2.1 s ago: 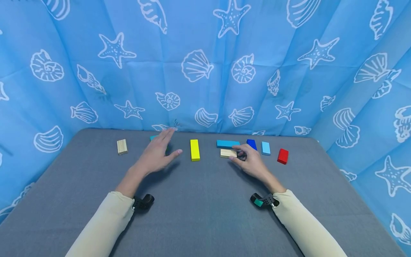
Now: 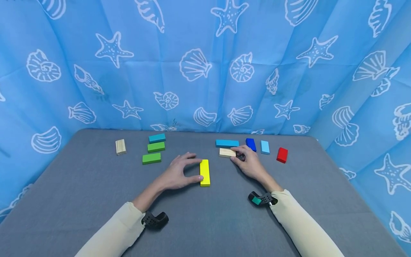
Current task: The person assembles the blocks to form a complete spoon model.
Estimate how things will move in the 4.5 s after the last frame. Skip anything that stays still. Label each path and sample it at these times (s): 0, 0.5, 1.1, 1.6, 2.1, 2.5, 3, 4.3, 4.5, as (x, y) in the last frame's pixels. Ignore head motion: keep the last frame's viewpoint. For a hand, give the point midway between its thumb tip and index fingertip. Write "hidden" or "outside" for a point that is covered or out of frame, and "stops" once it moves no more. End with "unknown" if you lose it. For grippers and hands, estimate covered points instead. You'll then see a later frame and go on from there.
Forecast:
plain wooden block: (227, 153) (227, 154) (211, 154) (204, 156) stops
right hand: (235, 154) (235, 155) (220, 154) (213, 156) (212, 157) (212, 157) (217, 153) (286, 154) (287, 154)

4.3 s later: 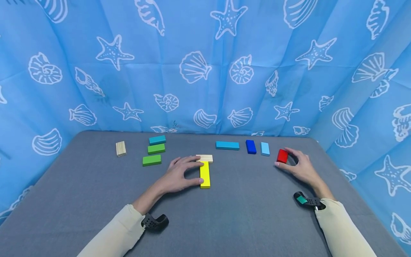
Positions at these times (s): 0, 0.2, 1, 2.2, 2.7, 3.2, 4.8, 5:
red block: (283, 156) (282, 157) (248, 161) (206, 197) stops
right hand: (286, 156) (287, 156) (252, 161) (209, 197) (209, 197) (229, 173) (269, 149) (268, 149)

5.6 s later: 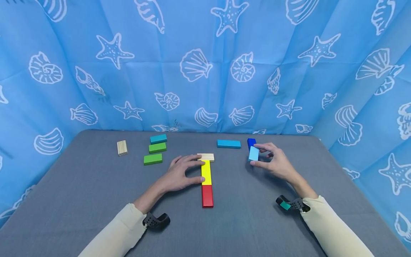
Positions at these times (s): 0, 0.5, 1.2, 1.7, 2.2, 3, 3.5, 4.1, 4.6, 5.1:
light blue block: (254, 154) (233, 172) (213, 207) (209, 217) stops
long teal block: (229, 143) (229, 143) (229, 143) (229, 143) (229, 143) (229, 143) (229, 143) (228, 144) (222, 145) (206, 149)
right hand: (257, 154) (235, 172) (213, 206) (209, 217) (208, 219) (220, 184) (232, 147) (232, 143) (226, 144) (211, 148)

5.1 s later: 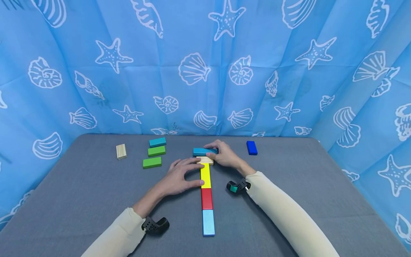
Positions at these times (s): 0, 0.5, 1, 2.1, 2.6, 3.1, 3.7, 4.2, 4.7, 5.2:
dark blue block: (252, 148) (252, 148) (252, 148) (243, 145) (216, 143) stops
left hand: (208, 174) (208, 174) (208, 174) (208, 175) (208, 174) (208, 174) (208, 174) (208, 174) (208, 174) (198, 161)
right hand: (210, 151) (208, 152) (229, 144) (246, 145) (220, 142) (219, 142) (219, 143) (218, 149) stops

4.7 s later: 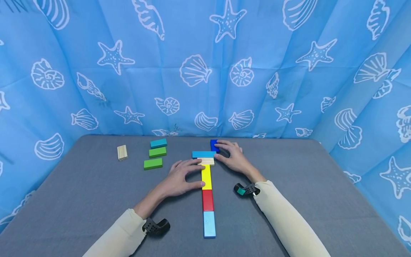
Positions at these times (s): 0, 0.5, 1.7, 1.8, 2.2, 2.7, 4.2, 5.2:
plain wooden block: (122, 153) (122, 153) (123, 152) (122, 152) (127, 148) (166, 146) (192, 144) (192, 146)
left hand: (209, 175) (199, 162) (128, 150) (128, 150) (133, 146) (171, 145) (198, 143) (185, 144)

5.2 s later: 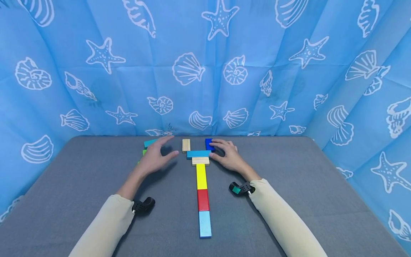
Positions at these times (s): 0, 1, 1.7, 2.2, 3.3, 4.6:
green block: (147, 165) (147, 165) (147, 164) (155, 157) (197, 144) (198, 147)
left hand: (180, 144) (150, 162) (149, 165) (156, 158) (199, 145) (200, 147)

